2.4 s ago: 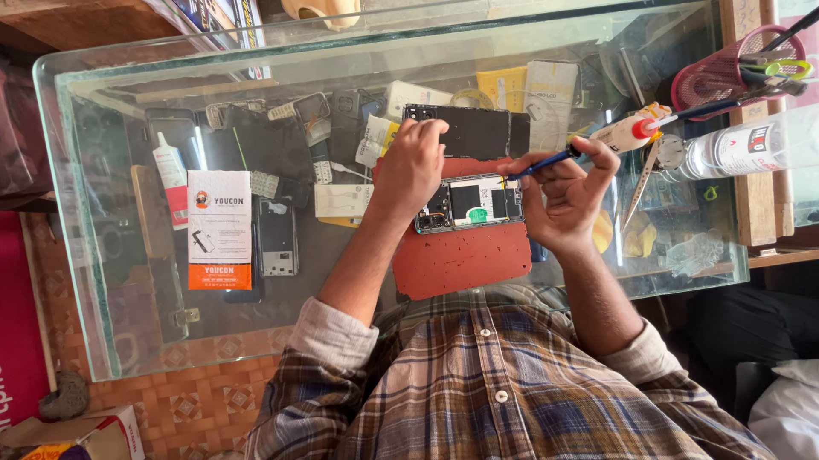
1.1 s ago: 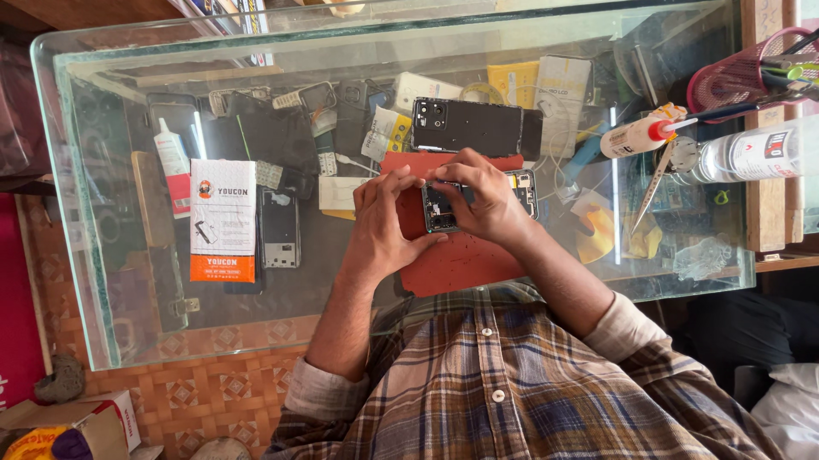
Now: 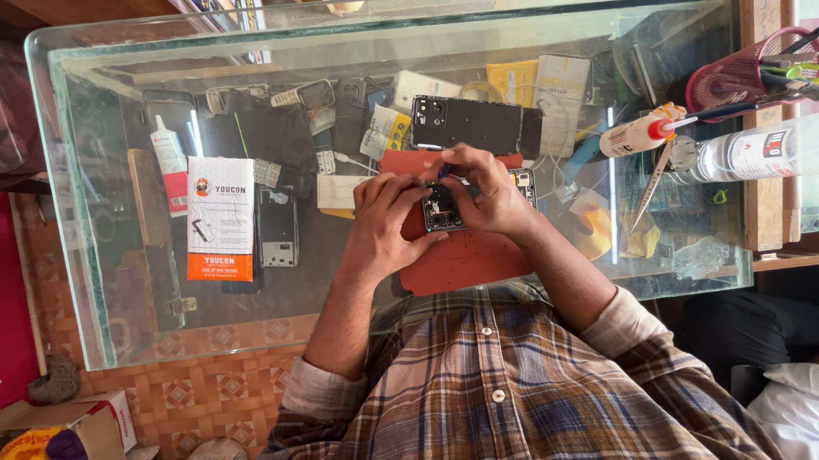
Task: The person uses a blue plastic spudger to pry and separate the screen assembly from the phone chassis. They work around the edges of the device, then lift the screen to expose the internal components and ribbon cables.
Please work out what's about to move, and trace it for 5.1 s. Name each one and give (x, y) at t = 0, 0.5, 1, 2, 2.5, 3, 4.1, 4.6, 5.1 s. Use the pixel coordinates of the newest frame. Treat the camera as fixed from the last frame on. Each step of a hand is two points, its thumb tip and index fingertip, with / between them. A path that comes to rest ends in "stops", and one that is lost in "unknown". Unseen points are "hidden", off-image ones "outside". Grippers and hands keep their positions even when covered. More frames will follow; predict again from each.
blue precision screwdriver: (443, 171) (442, 165) (443, 181) (531, 163) (533, 161) (532, 159) (448, 171) (449, 178) hidden
left hand: (446, 240)/(426, 187) (442, 230)/(412, 168) (452, 235)/(409, 157) (423, 175)/(420, 174) (425, 175)/(416, 168) (444, 133)/(450, 122) (450, 246)/(408, 165) stops
right hand: (442, 179)/(440, 150) (431, 184)/(451, 146) (447, 181)/(437, 166) (516, 181)/(558, 138) (518, 177)/(561, 131) (518, 173)/(563, 127) (443, 187)/(467, 156) (447, 192)/(468, 165) (447, 207)/(450, 197)

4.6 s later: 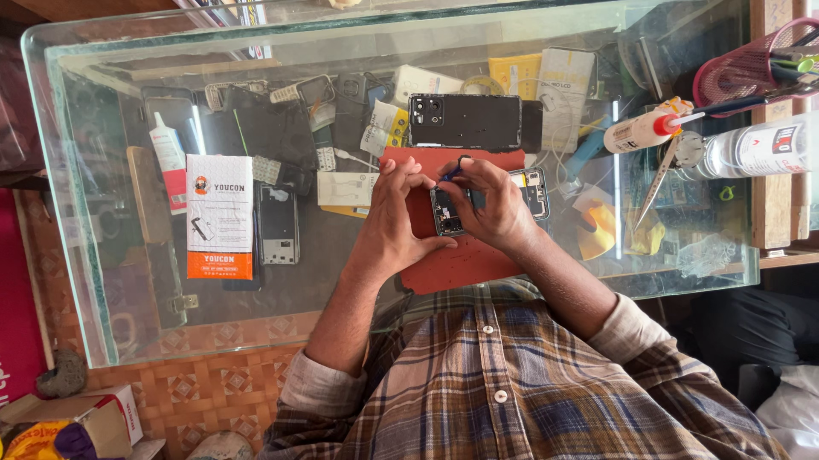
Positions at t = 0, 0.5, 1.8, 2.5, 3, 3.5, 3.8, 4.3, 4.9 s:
blue precision screwdriver: (450, 175) hidden (442, 192) (442, 181) (442, 187) (446, 175) (475, 162) (524, 149) (567, 148)
left hand: (457, 246)/(414, 162) (454, 245)/(409, 161) (453, 245)/(401, 157) (456, 246)/(401, 158) (453, 245)/(400, 157) (454, 245)/(402, 157) (442, 203)/(425, 178) (468, 172)/(465, 173) (446, 133)/(453, 120)
right hand: (448, 189)/(470, 162) (448, 204)/(451, 195) (434, 204)/(443, 183) (430, 189)/(449, 160) (450, 194)/(448, 177) (435, 186)/(452, 155) (470, 180)/(499, 144) (504, 162)/(563, 127) (543, 155)/(608, 134)

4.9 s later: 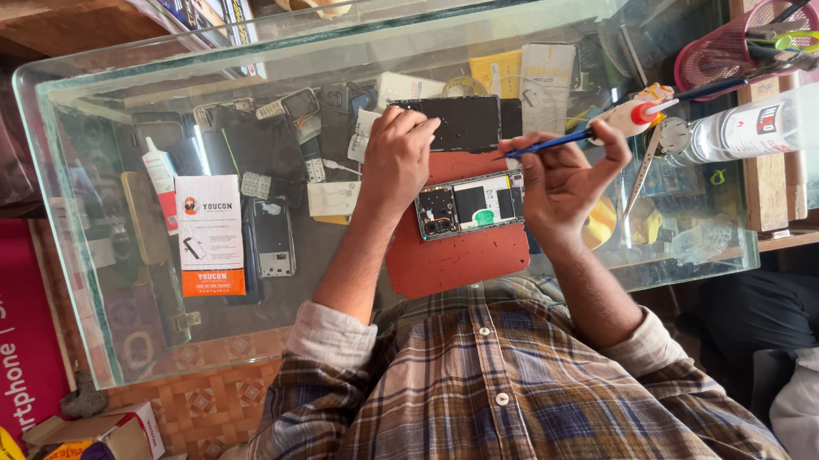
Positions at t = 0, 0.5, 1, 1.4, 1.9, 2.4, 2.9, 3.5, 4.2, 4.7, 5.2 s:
blue precision screwdriver: (548, 143) (441, 189) (434, 201) (427, 211) (430, 191) (430, 202) (432, 197) (514, 178) (514, 179) (456, 196) (432, 215)
left hand: (431, 136)/(436, 123) (437, 253)/(392, 171) (434, 245)/(391, 171) (435, 242)/(381, 169) (437, 243)/(383, 170) (437, 241)/(386, 169) (437, 243)/(390, 171) (418, 195)/(413, 195) (428, 136)/(429, 130) (444, 255)/(411, 175) (439, 244)/(411, 182)
right hand: (526, 152)/(587, 127) (437, 208)/(457, 178) (433, 216)/(428, 207) (434, 215)/(430, 202) (419, 198)/(425, 162) (437, 213)/(427, 178) (436, 204)/(426, 178) (504, 194)/(544, 148) (504, 192)/(543, 144) (452, 211)/(475, 184) (439, 214)/(444, 207)

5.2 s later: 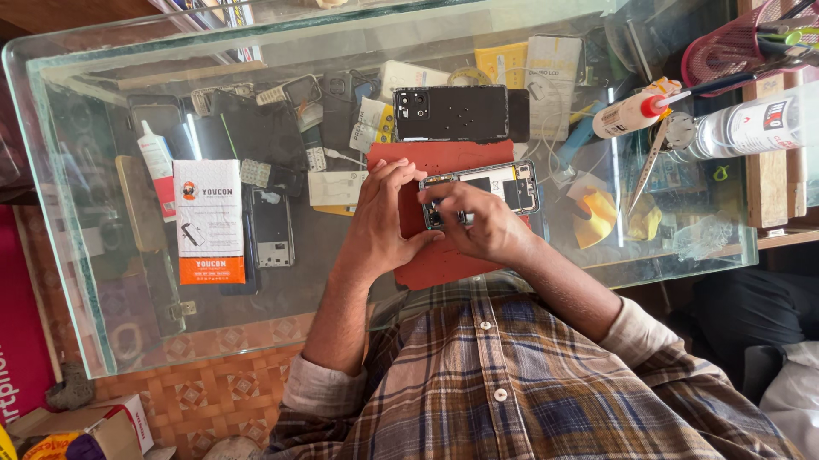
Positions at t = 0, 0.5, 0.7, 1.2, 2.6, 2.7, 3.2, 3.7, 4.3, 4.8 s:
blue precision screwdriver: (436, 206) hidden hidden hidden (432, 189) (439, 185) (523, 161) (530, 163) (445, 190) (431, 198)
left hand: (441, 236)/(416, 172) (433, 230)/(405, 166) (432, 233)/(404, 172) (440, 232)/(388, 173) (433, 231)/(402, 177) (418, 209)/(409, 187) (422, 209)/(407, 189) (437, 126)/(436, 122) (429, 237)/(396, 171) (428, 232)/(397, 170)
right hand: (442, 205)/(450, 197) (435, 217)/(438, 200) (421, 204)/(416, 184) (426, 212)/(423, 196) (433, 197)/(431, 174) (446, 194)/(449, 166) (509, 178)/(555, 137) (517, 178)/(565, 136) (440, 210)/(456, 175) (429, 216)/(441, 186)

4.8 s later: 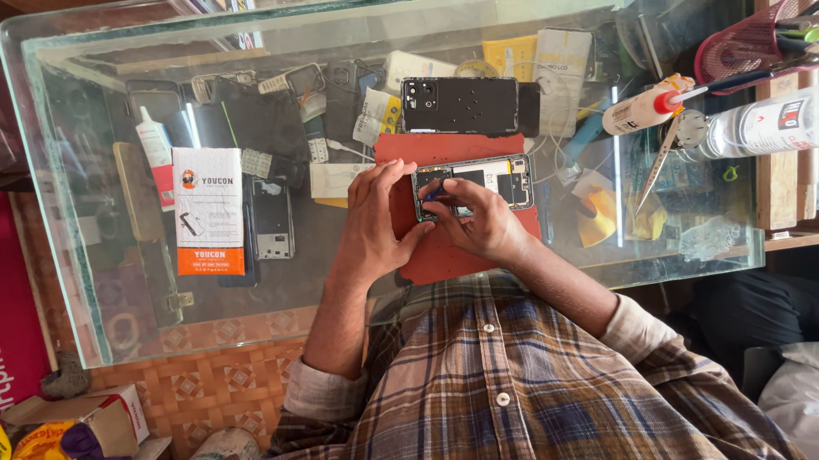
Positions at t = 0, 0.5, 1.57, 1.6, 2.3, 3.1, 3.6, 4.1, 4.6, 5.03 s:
blue precision screwdriver: (435, 193) (428, 204) hidden hidden hidden hidden (421, 252) (452, 275) (452, 279) (443, 284)
left hand: (431, 227)/(401, 163) (431, 227)/(401, 163) (420, 223)/(397, 161) (418, 221)/(397, 161) (423, 224)/(395, 160) (428, 226)/(397, 163) (412, 220)/(402, 163) (418, 213)/(410, 209) (404, 202)/(400, 194) (413, 164)/(406, 161)
right hand: (432, 211)/(447, 180) (432, 213)/(435, 191) (429, 224)/(416, 214) (432, 226)/(419, 219) (427, 220)/(418, 207) (421, 215)/(412, 196) (424, 227)/(405, 200) (459, 267)/(431, 258) (460, 278)/(440, 263) (463, 280)/(442, 265)

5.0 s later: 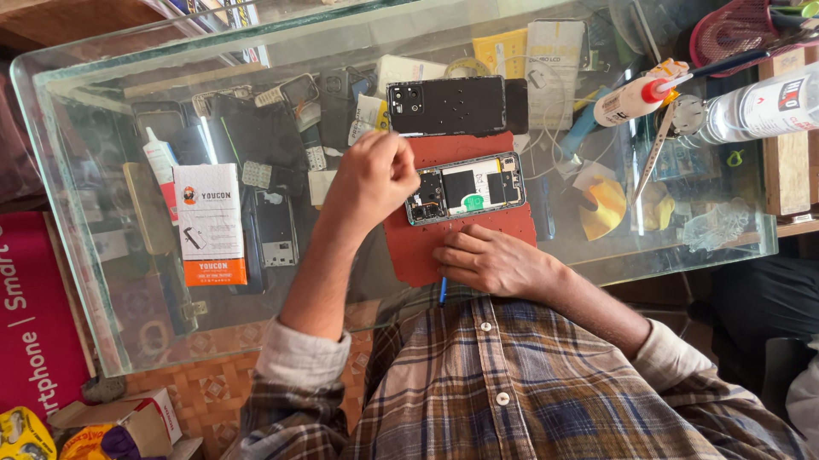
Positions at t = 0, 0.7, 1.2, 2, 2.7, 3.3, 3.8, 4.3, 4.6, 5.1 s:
blue precision screwdriver: (444, 284) (458, 221) (458, 203) (449, 215) (450, 210) (446, 206) (443, 221) (481, 198) (522, 186) (545, 179)
left hand: (407, 167)/(399, 165) (391, 154)/(393, 139) (433, 231)/(395, 165) (428, 228)/(395, 165) (427, 229)/(398, 166) (431, 228)/(398, 166) (430, 229)/(399, 167) (430, 217)/(424, 200) (438, 213)/(435, 217) (443, 203)/(440, 196)
right hand: (464, 279)/(443, 265) (459, 237)/(478, 209) (452, 217)/(470, 197) (438, 221)/(450, 206) (439, 226)/(454, 200) (439, 227)/(457, 199) (460, 227)/(445, 223) (480, 208)/(497, 184) (513, 201)/(547, 168) (531, 195)/(578, 157)

